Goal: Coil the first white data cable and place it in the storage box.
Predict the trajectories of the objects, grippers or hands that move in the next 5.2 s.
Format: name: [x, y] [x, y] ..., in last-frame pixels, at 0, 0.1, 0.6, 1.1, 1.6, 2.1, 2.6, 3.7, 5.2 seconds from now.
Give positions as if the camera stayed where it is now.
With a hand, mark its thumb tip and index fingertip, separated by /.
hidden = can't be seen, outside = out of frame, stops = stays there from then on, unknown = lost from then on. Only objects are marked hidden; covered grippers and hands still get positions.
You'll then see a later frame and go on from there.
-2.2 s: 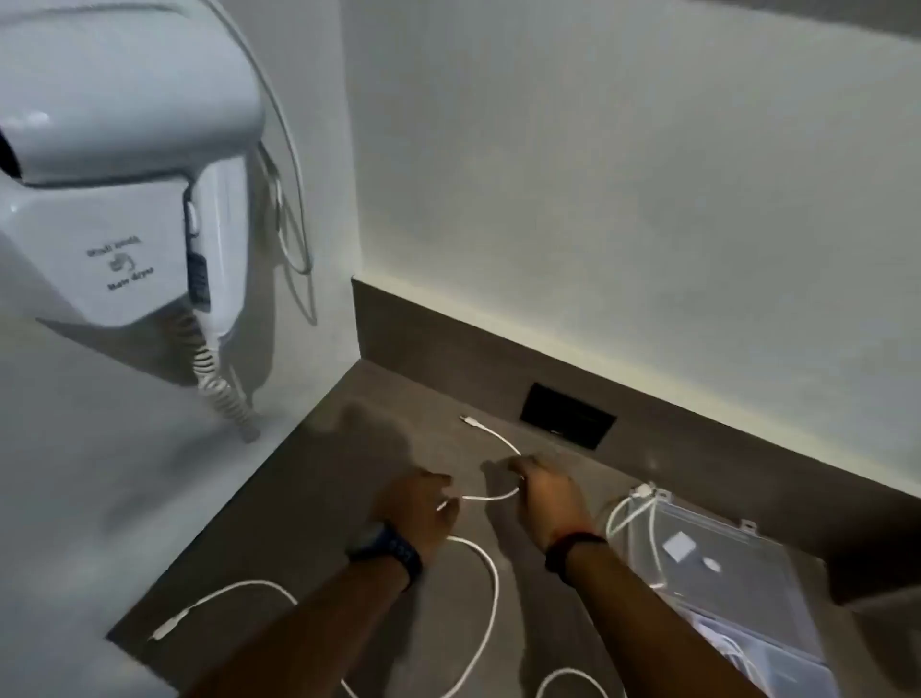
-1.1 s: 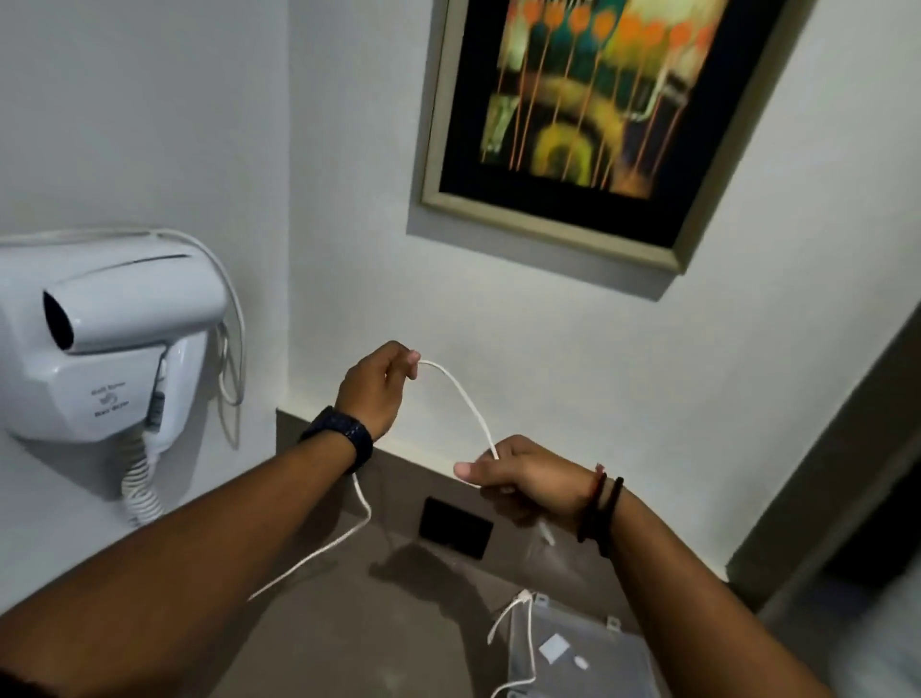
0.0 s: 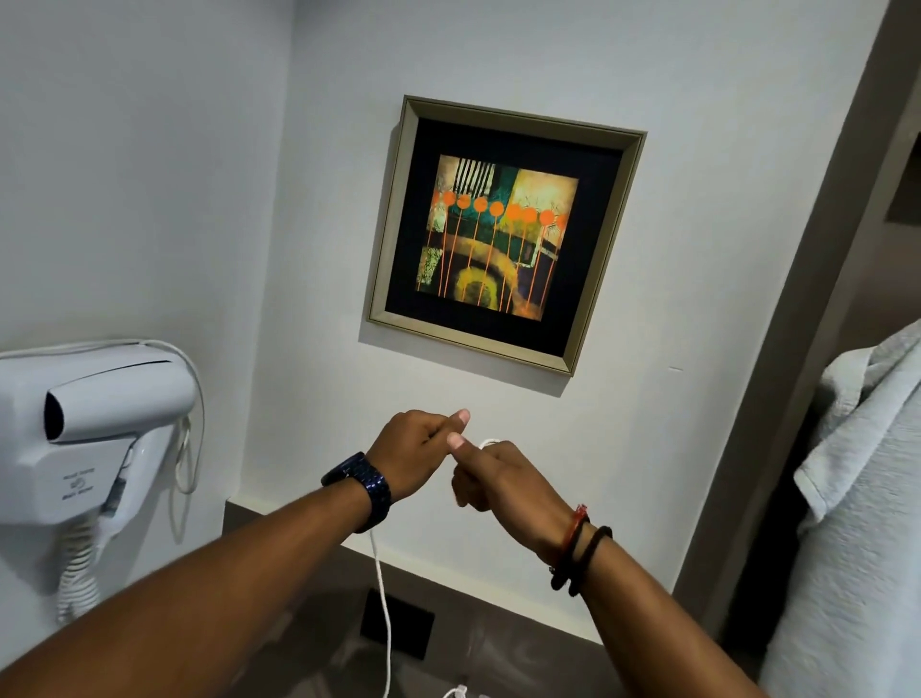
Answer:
white data cable: [374, 547] [369, 550] [574, 396] [553, 393] [496, 482] [638, 358] [502, 527] [520, 511] [518, 542]
left hand: [466, 411]/[432, 459] [466, 406]/[433, 454] [482, 431]/[440, 480] [486, 424]/[458, 483] [457, 379]/[421, 432] [519, 481]/[505, 525] [470, 474]/[464, 467] [512, 472]/[527, 463] [498, 524]/[482, 497]
right hand: [447, 427]/[482, 498] [447, 430]/[487, 493] [539, 378]/[545, 404] [583, 313]/[536, 345] [497, 453]/[523, 546] [607, 333]/[572, 353] [484, 458]/[491, 565] [526, 445]/[555, 538] [529, 525]/[515, 529]

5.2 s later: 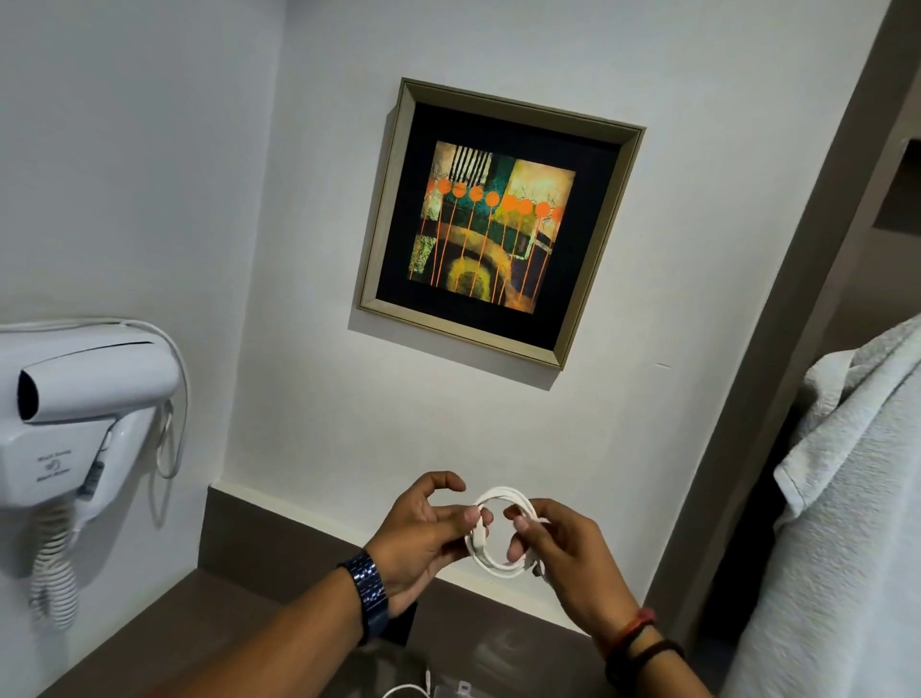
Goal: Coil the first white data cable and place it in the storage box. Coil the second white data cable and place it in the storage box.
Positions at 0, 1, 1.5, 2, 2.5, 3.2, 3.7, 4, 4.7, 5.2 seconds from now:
white data cable: [504, 533] outside outside outside outside outside outside outside hidden hidden
white data cable: [407, 688] [407, 688] [407, 688] [407, 688] [407, 688] [407, 688] [365, 631] [365, 514] [401, 436] [533, 460]
left hand: [484, 515]/[469, 487] outside outside outside outside outside [364, 623]/[366, 634] [319, 529]/[326, 520] [348, 375]/[357, 407] [489, 458]/[467, 500]
right hand: [515, 515]/[502, 520] outside outside outside outside outside [411, 641]/[421, 668] [415, 549]/[413, 563] [502, 505]/[545, 540] [596, 334]/[600, 329]

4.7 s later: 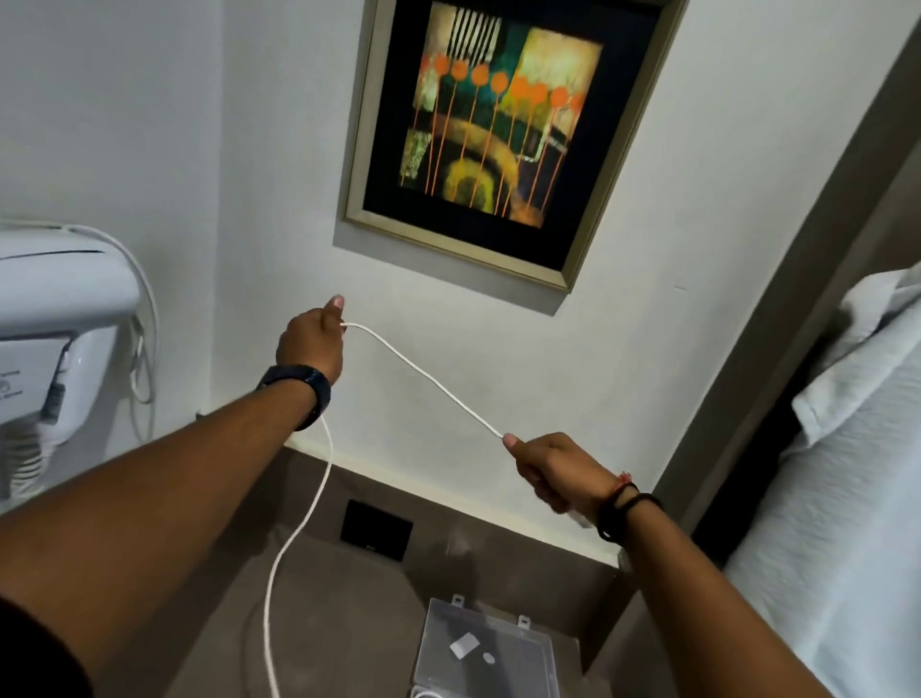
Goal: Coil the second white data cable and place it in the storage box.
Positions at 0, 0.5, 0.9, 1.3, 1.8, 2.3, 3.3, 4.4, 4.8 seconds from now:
white data cable: [389, 347] [552, 378] [509, 373] [578, 362] [659, 304] [587, 348] [579, 338] [629, 367] [608, 399]
left hand: [332, 293]/[345, 330] [490, 385]/[465, 427] [484, 322]/[453, 370] [522, 344]/[485, 397] [523, 338]/[490, 395] [499, 290]/[478, 347] [520, 313]/[515, 322] [555, 377]/[540, 347] [535, 388]/[518, 369]
right hand: [503, 432]/[548, 468] [627, 236]/[631, 231] [488, 348]/[520, 423] [595, 277]/[601, 287] [658, 225]/[640, 236] [537, 316]/[549, 391] [547, 330]/[573, 391] [613, 333]/[624, 396] [592, 376]/[560, 382]

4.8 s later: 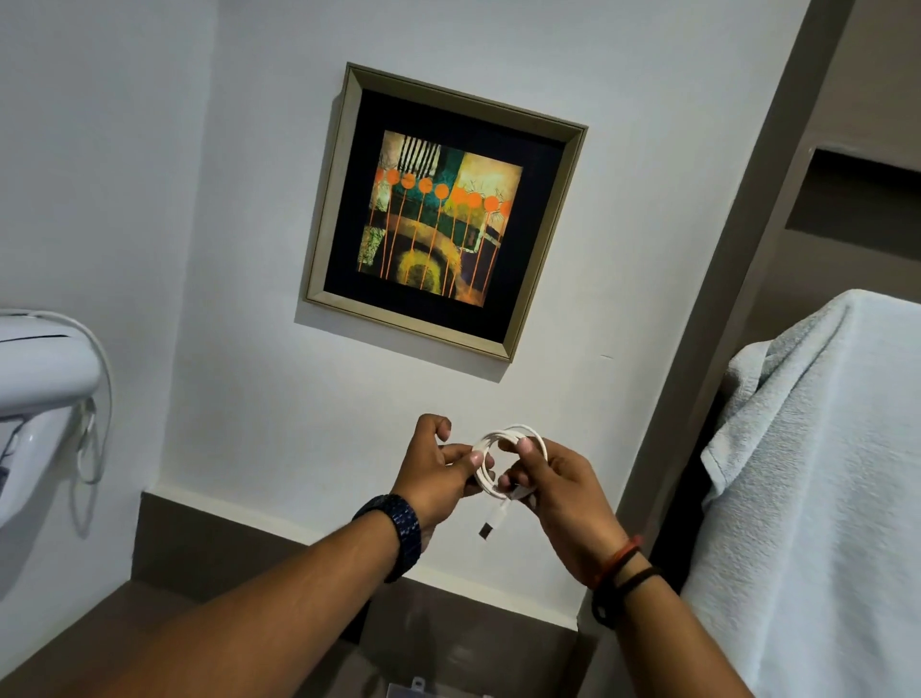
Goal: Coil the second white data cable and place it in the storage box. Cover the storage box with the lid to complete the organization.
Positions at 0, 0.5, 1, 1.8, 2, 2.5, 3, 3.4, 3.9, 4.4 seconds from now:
white data cable: [509, 462] [501, 503] [501, 531] outside outside outside outside outside outside outside
left hand: [475, 452]/[458, 436] [484, 482]/[466, 478] [481, 556]/[475, 503] outside outside outside outside outside outside outside
right hand: [520, 439]/[494, 446] [514, 490]/[504, 489] [515, 514]/[512, 534] outside outside outside outside outside outside outside

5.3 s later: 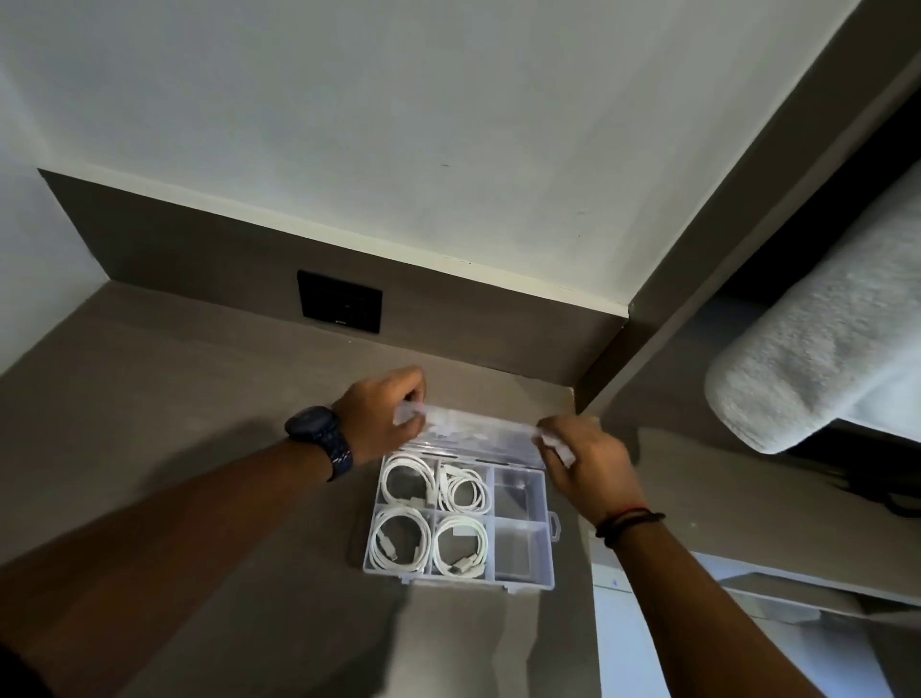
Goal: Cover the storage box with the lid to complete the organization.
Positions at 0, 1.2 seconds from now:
clear plastic storage box with hinged lid: [463, 507] [467, 408]
left hand: [420, 413]/[414, 410] [421, 447]/[433, 413]
right hand: [538, 444]/[537, 428] [490, 466]/[502, 419]

